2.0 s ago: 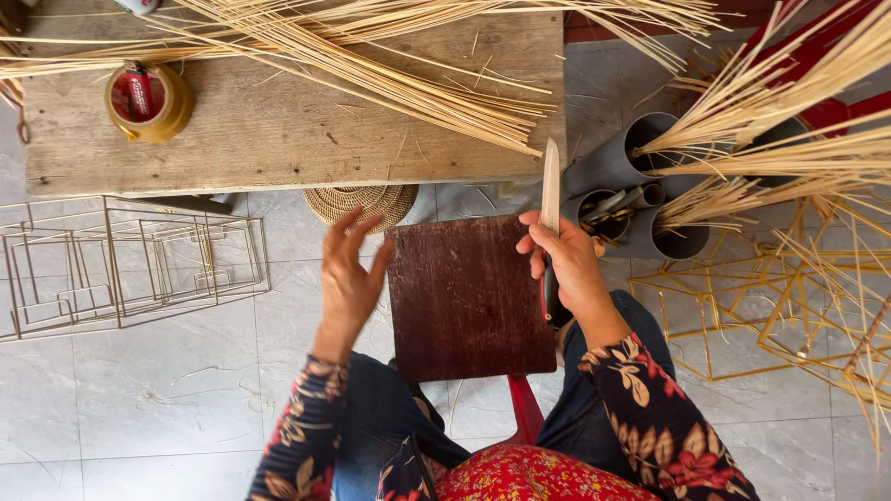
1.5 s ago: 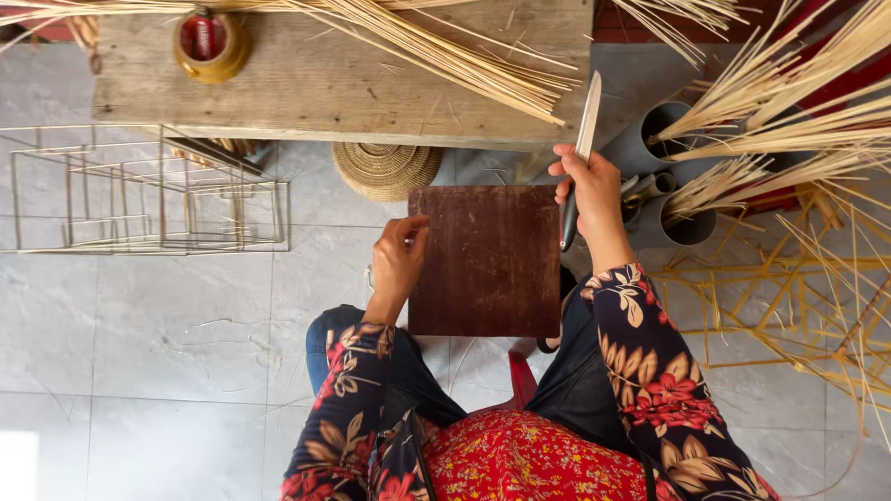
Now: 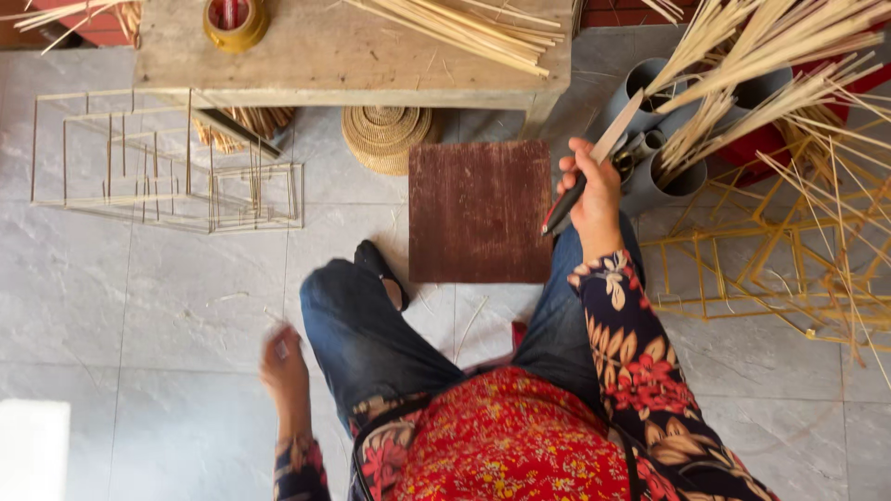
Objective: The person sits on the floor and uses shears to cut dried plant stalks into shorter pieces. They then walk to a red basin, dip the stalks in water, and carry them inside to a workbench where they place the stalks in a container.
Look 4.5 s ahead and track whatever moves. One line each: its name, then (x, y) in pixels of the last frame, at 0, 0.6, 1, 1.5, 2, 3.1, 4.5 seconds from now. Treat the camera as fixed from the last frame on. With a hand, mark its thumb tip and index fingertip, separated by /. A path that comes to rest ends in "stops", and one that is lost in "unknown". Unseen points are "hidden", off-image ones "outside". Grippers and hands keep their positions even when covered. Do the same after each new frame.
black-handled knife: (592, 163) (558, 181) (574, 154) (574, 159) (597, 156) (588, 34) (619, 152)
red plastic stool: (517, 341) (521, 354) (521, 319) (524, 302) hidden hidden hidden
left hand: (294, 332)/(289, 325) (401, 355)/(402, 356) (405, 298)/(405, 299) (341, 284)/(341, 281) (395, 198)/(377, 176) unknown
right hand: (582, 150)/(576, 143) (548, 184)/(536, 185) (568, 152)/(551, 159) (561, 154)/(548, 153) (583, 146)/(573, 145) (584, 29)/(592, 17) (601, 166)/(602, 165)

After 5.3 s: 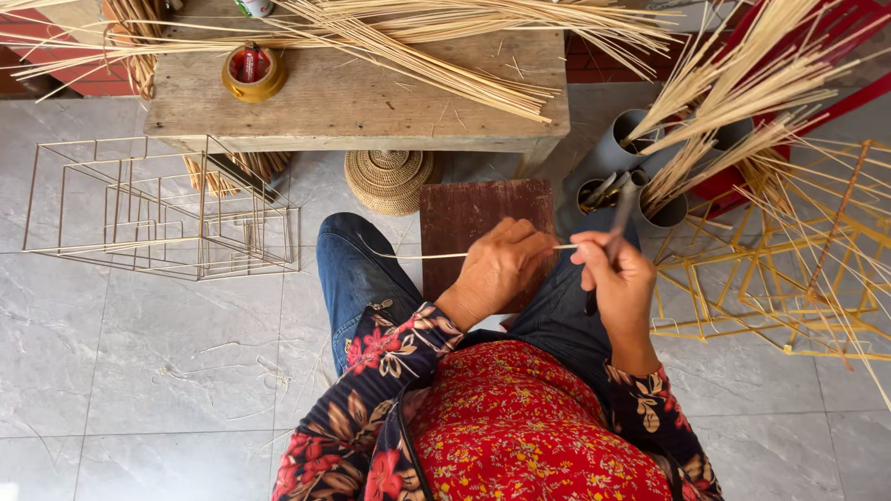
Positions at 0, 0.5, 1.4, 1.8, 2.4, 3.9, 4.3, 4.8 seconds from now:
black-handled knife: (613, 244) (578, 302) (617, 299) (613, 300) (510, 248) (481, 118) stops
single thin rattan strip: (466, 255) (494, 255) (462, 276) (442, 249) (429, 208) (392, 257) (378, 256) (403, 232)
large metal shears: hidden hidden hidden hidden hidden hidden (603, 210) (657, 227)
left hand: (547, 253)/(551, 241) (480, 267)/(475, 260) (341, 284)/(332, 266) (313, 282)/(306, 269) (321, 274)/(327, 264) (299, 291)/(307, 285) (286, 289)/(295, 283) (312, 273)/(318, 268)
right hand: (586, 245)/(580, 238) (581, 289)/(550, 269) (620, 279)/(607, 250) (618, 280)/(599, 254) (496, 240)/(498, 219) (608, 189)/(607, 197) (619, 193)/(613, 197) (642, 261)/(637, 258)

